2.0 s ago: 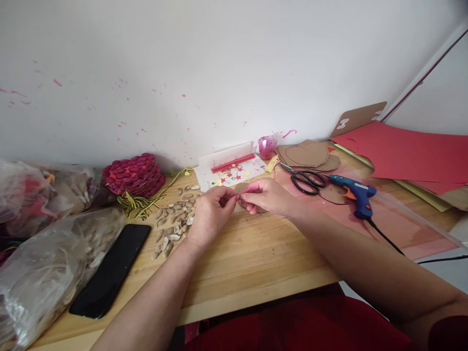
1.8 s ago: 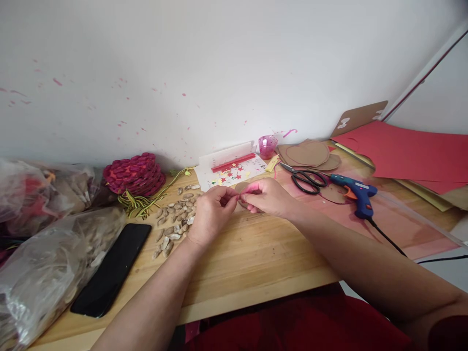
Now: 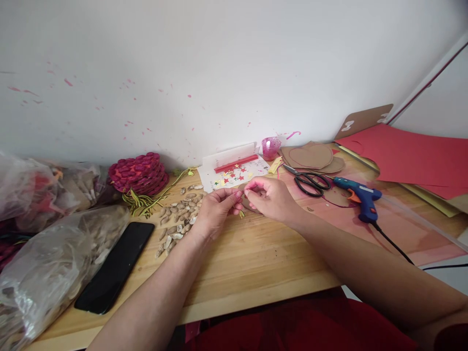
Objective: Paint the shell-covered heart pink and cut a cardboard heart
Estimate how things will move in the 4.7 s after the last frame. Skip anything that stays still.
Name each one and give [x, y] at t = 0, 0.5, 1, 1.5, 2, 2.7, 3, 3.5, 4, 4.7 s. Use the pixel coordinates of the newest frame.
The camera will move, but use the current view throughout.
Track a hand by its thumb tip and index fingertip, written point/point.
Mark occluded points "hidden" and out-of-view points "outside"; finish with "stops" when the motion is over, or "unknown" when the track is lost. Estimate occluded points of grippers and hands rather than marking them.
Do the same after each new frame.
short piece of yellow yarn: [242, 209] [242, 210] [242, 214] [239, 214] [231, 204] [230, 200] [231, 206] [235, 213] [239, 210] [246, 220]
left hand: [247, 193]/[242, 194] [249, 194]/[244, 196] [251, 195]/[246, 198] [244, 190]/[236, 194] [233, 182]/[225, 189] [229, 180]/[221, 187] [235, 183]/[226, 188] [241, 188]/[231, 191] [239, 185]/[236, 192] [251, 201]/[248, 202]

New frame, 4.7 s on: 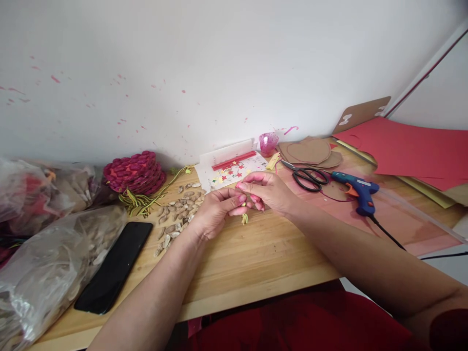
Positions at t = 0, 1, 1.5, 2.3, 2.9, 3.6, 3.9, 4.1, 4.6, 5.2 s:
short piece of yellow yarn: [244, 216] [248, 210] [242, 196] [237, 202] [235, 203] [237, 202] [235, 201] [233, 201] [231, 211] [233, 202]
left hand: [249, 198]/[246, 199] [254, 205]/[253, 197] [247, 196]/[239, 194] [244, 192]/[230, 193] [239, 188]/[230, 187] [242, 187]/[237, 188] [243, 189]/[238, 188] [241, 187]/[238, 188] [222, 177]/[219, 185] [222, 173]/[221, 195]
right hand: [237, 185]/[240, 187] [240, 180]/[246, 182] [242, 178]/[246, 180] [237, 186]/[239, 191] [236, 189]/[239, 194] [243, 185]/[246, 187] [235, 190]/[243, 194] [237, 188]/[243, 191] [236, 212]/[239, 213] [242, 180]/[248, 189]

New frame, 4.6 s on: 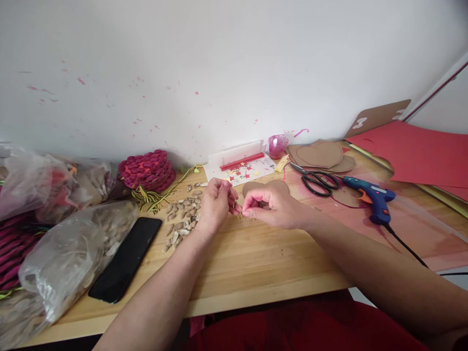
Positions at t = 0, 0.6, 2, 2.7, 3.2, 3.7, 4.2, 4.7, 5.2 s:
short piece of yellow yarn: [239, 212] [242, 202] [244, 211] [241, 204] [236, 200] [244, 201] [252, 195] [252, 202] [255, 195]
left hand: [232, 177]/[228, 185] [233, 174]/[230, 195] [227, 169]/[230, 191] [226, 168]/[228, 191] [241, 178]/[240, 197] [242, 179]/[247, 190] [248, 187]/[242, 186] [252, 197]/[250, 201] [257, 199]/[251, 197]
right hand: [244, 212]/[248, 214] [253, 181]/[257, 190] [239, 203]/[243, 200] [241, 199]/[246, 197] [239, 198]/[241, 195] [242, 193]/[243, 196] [251, 179]/[253, 186] [248, 185]/[249, 189] [250, 183]/[252, 188]

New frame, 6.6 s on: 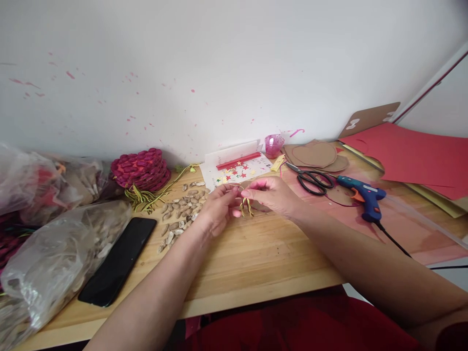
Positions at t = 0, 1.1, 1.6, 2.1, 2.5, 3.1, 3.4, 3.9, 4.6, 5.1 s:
short piece of yellow yarn: [246, 205] [250, 192] [250, 180] [251, 186] [251, 191] [252, 191] [254, 183] [251, 201] [251, 205] [253, 207]
left hand: [243, 188]/[242, 188] [251, 196]/[254, 204] [236, 190]/[238, 194] [253, 197]/[245, 185] [250, 194]/[255, 196] [247, 196]/[250, 206] [244, 194]/[246, 204] [240, 182]/[242, 181] [244, 185]/[246, 194] [242, 185]/[244, 199]
right hand: [240, 191]/[246, 196] [249, 176]/[251, 187] [268, 154]/[268, 167] [248, 180]/[249, 186] [250, 176]/[249, 182] [253, 171]/[256, 180] [266, 155]/[268, 168] [247, 176]/[251, 184] [243, 181]/[246, 190] [244, 181]/[245, 189]

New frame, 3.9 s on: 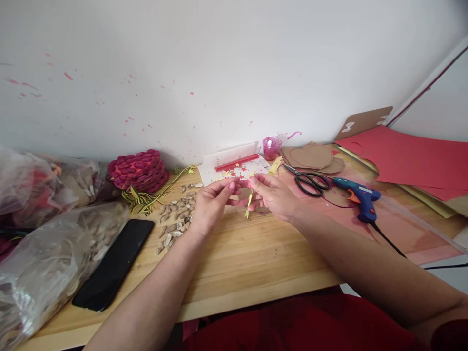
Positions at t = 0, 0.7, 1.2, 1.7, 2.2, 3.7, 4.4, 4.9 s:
short piece of yellow yarn: [249, 203] [249, 207] [251, 208] [252, 206] [244, 210] [238, 192] [236, 194] [237, 203]
left hand: [238, 184]/[240, 183] [242, 186]/[244, 195] [240, 186]/[242, 200] [248, 193]/[248, 198] [252, 195]/[247, 197] [238, 185]/[232, 189] stops
right hand: [245, 178]/[249, 185] [241, 182]/[244, 191] [242, 183]/[243, 190] [241, 183]/[245, 190] [243, 181]/[240, 191] [240, 193]/[236, 192] [241, 200]/[238, 211] [243, 195]/[235, 202]

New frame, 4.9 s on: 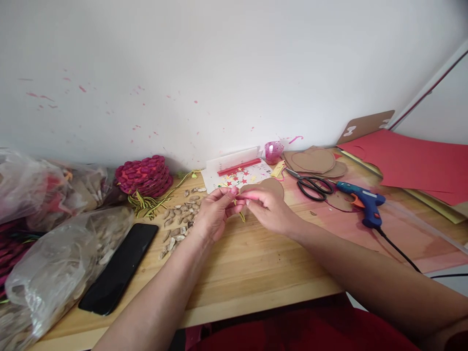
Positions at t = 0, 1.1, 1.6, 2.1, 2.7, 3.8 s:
short piece of yellow yarn: [239, 208] [238, 204] [242, 219] [246, 221] [253, 194] [253, 190]
left hand: [240, 188]/[235, 193] [244, 188]/[237, 192] [248, 191]/[242, 196] [253, 196]/[251, 197] [260, 202]/[255, 204] [254, 199]/[251, 200]
right hand: [245, 199]/[237, 207] [241, 196]/[235, 198] [237, 204]/[235, 209] unknown

